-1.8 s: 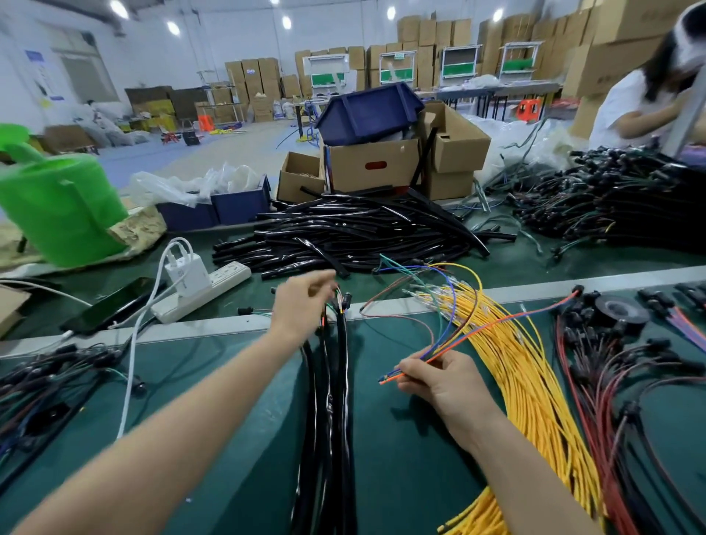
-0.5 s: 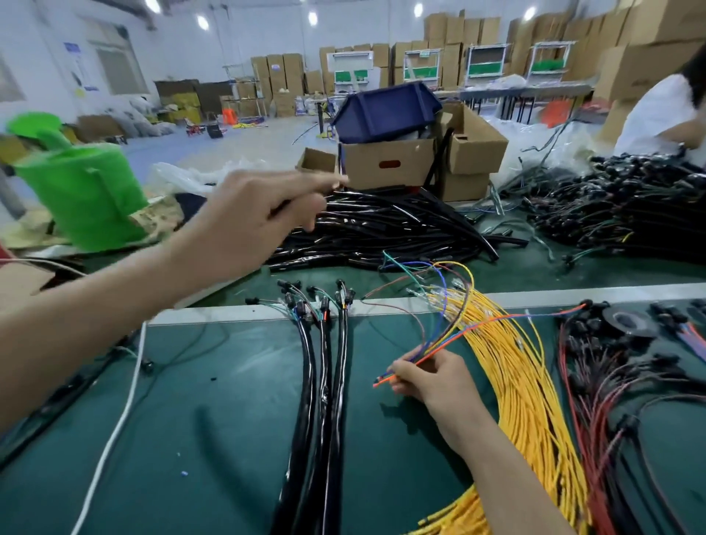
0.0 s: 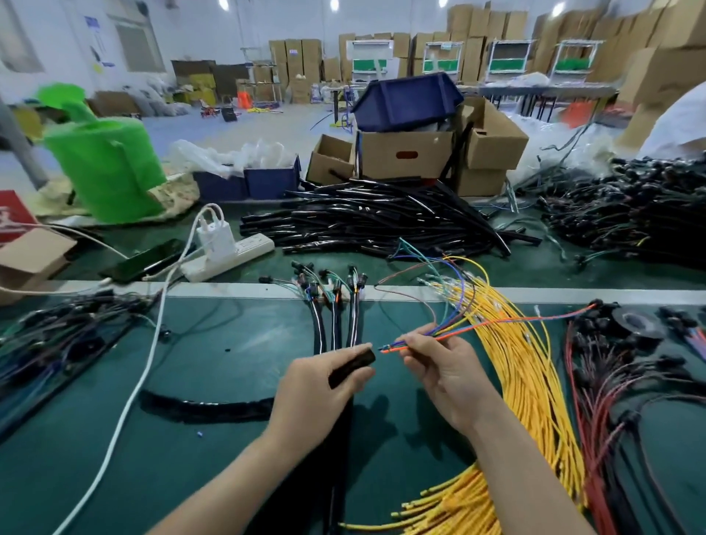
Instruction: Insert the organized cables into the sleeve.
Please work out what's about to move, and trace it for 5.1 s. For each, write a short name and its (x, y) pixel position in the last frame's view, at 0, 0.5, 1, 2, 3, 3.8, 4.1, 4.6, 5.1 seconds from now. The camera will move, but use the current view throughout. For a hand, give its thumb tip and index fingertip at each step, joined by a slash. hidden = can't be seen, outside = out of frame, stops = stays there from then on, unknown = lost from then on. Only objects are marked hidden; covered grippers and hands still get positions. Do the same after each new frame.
multicolored cable bundle: (450, 320) (447, 324) (441, 327) (428, 336) (427, 344) (429, 348) (423, 347) (414, 348) (419, 355)
left hand: (370, 374)/(373, 350) (373, 367)/(377, 350) (379, 376)/(384, 340) (379, 380)/(380, 377) (377, 375)/(378, 375) (382, 377)/(383, 375) (375, 373)/(378, 371) (382, 380)/(383, 374) (383, 383)/(381, 382)
right hand: (404, 335)/(412, 336) (404, 335)/(409, 347) (400, 342)/(399, 348) (405, 340)/(405, 337) (429, 330)/(426, 330) (432, 326)/(431, 327) (423, 331)/(412, 338) (375, 365)/(374, 363) (390, 352)/(395, 354)

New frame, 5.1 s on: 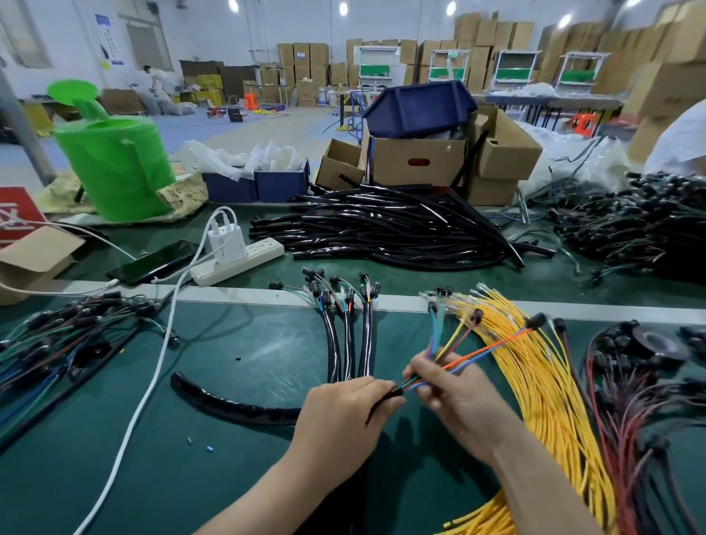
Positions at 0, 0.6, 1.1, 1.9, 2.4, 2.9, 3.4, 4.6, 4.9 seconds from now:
multicolored cable bundle: (439, 366) (443, 357) (429, 352) (464, 336) (459, 341) (459, 348) (450, 349) (510, 367) (520, 385)
glossy black sleeve: (287, 417) (293, 410) (272, 412) (317, 375) (313, 376) (320, 376) (315, 377) (373, 393) (379, 400)
left hand: (404, 394)/(399, 393) (407, 391)/(400, 393) (396, 393)/(376, 402) (377, 365)/(373, 358) (378, 365)/(375, 362) (385, 367)/(382, 365) (380, 367)/(378, 362) (417, 395)/(398, 379) (422, 399)/(410, 395)
right hand: (409, 362)/(414, 363) (440, 341)/(439, 342) (403, 360)/(405, 358) (469, 327)/(466, 324) (432, 342)/(429, 339) (480, 325)/(469, 322) (452, 337)/(457, 337) (521, 338)/(521, 337) (551, 353)/(542, 366)

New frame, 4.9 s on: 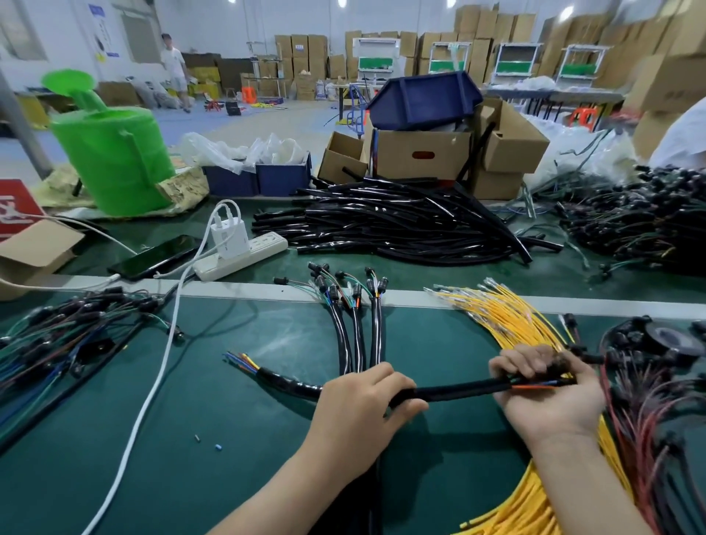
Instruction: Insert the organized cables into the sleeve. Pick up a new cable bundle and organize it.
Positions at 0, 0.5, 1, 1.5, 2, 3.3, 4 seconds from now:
multicolored cable bundle: (529, 379) (523, 370) (512, 365) (502, 351) (534, 353) (386, 369) (367, 378)
glossy black sleeve: (386, 396) (386, 392) (371, 392) (371, 389) (371, 425) (380, 387) (367, 389)
green and blue cable bundle: (75, 338) (75, 338) (75, 338) (75, 338) (75, 338) outside (1, 365)
left hand: (432, 395)/(418, 390) (427, 389)/(416, 382) (421, 389)/(411, 385) (419, 380)/(411, 383) (280, 434)/(284, 423) (98, 341)/(93, 330) (108, 360)/(102, 323)
right hand: (561, 348)/(551, 361) (552, 340)/(544, 350) (570, 332)/(509, 334) (524, 315)/(481, 348) (583, 313)/(530, 336) (388, 338)/(383, 291) (361, 332)/(352, 328)

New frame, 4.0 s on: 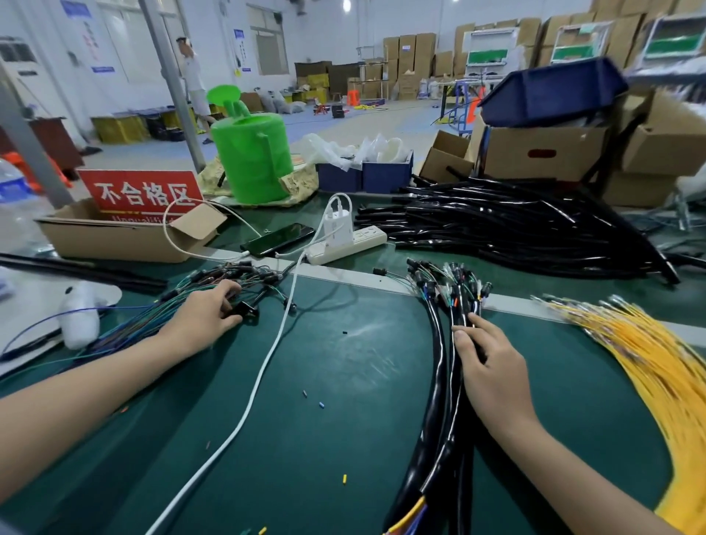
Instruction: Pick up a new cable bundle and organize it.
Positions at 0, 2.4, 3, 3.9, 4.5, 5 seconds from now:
green and blue cable bundle: (176, 311) (358, 324) (512, 331) (495, 330) (487, 339) (491, 347)
single yellow wire: hidden hidden hidden outside outside (497, 366)
left hand: (241, 321)/(238, 291) (417, 136)/(439, 143) (457, 377)/(487, 388) (463, 401)/(500, 404) (461, 398)/(475, 393) (464, 399)/(501, 411)
right hand: (459, 333)/(450, 328) (313, 323)/(310, 310) (539, 276)/(533, 274) outside outside (571, 266)/(557, 263)

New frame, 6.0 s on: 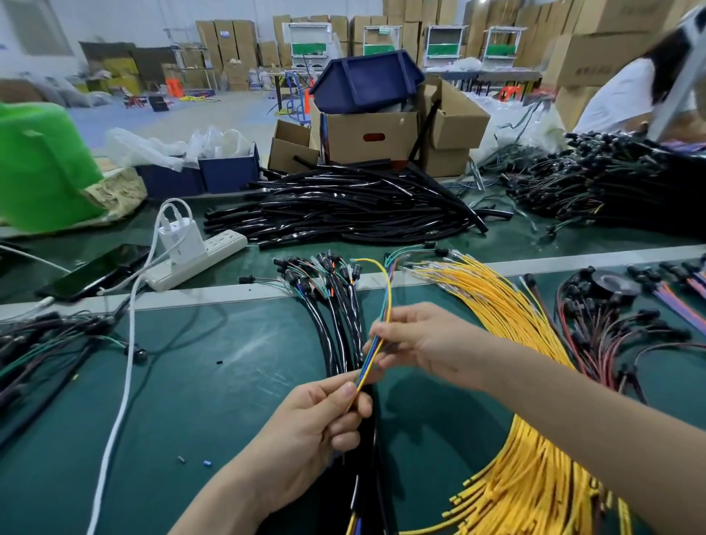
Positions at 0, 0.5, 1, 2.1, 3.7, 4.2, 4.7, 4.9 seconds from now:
green and blue cable bundle: (376, 342) (379, 334) (381, 323) (398, 326) (391, 324) (387, 312) (371, 313) (379, 320)
single yellow wire: (379, 344) (382, 334) (385, 318) (403, 316) (390, 324) (381, 317) (366, 322) (375, 325)
red and black wire: hidden hidden hidden (589, 360) (556, 252) (482, 245) (420, 239) (406, 308)
left hand: (360, 386)/(390, 381) (358, 395)/(382, 393) (358, 391)/(384, 402) (364, 401)/(386, 413) (356, 389)/(375, 409) (356, 387)/(366, 404) (348, 382)/(358, 398) (351, 386)/(360, 402)
right hand: (369, 329)/(368, 339) (374, 319)/(375, 319) (366, 372)/(363, 360) (553, 327)/(568, 328) (531, 209)/(524, 240) unknown

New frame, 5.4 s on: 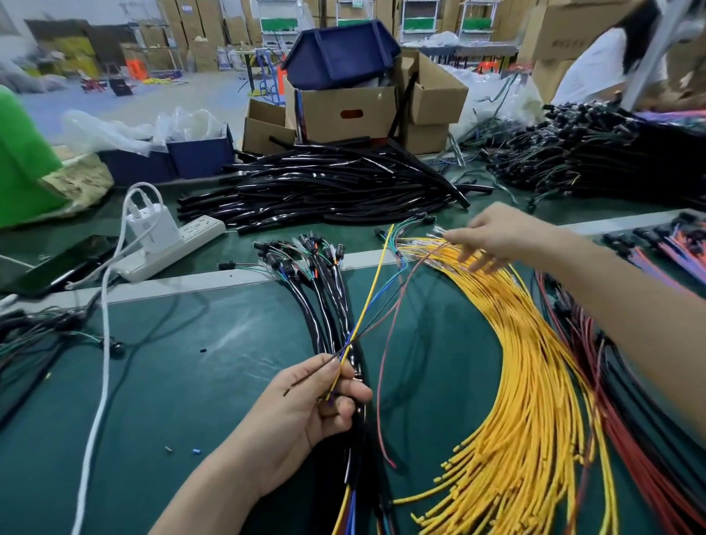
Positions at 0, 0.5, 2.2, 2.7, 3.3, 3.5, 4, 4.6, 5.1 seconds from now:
green and blue cable bundle: (373, 300) (380, 313) (383, 297) (383, 306) (385, 312) (385, 310) (393, 311) stops
single yellow wire: (367, 303) (378, 313) (377, 293) (389, 294) (395, 295) (395, 293) (398, 304) stops
red and black wire: (395, 309) (397, 325) (407, 320) (401, 320) (402, 321) (401, 309) (409, 299) stops
left hand: (343, 364)/(354, 376) (350, 367)/(358, 383) (347, 389)/(350, 397) (346, 368)/(360, 381) (350, 377)/(367, 381) (350, 388)/(370, 394) (351, 388)/(372, 401) stops
right hand: (440, 234)/(460, 256) (401, 431)/(391, 430) (332, 380)/(312, 390) (358, 352)/(345, 359) (353, 362)/(353, 354) (352, 364)/(357, 346) (675, 286)/(665, 279) (689, 263)/(693, 261) outside

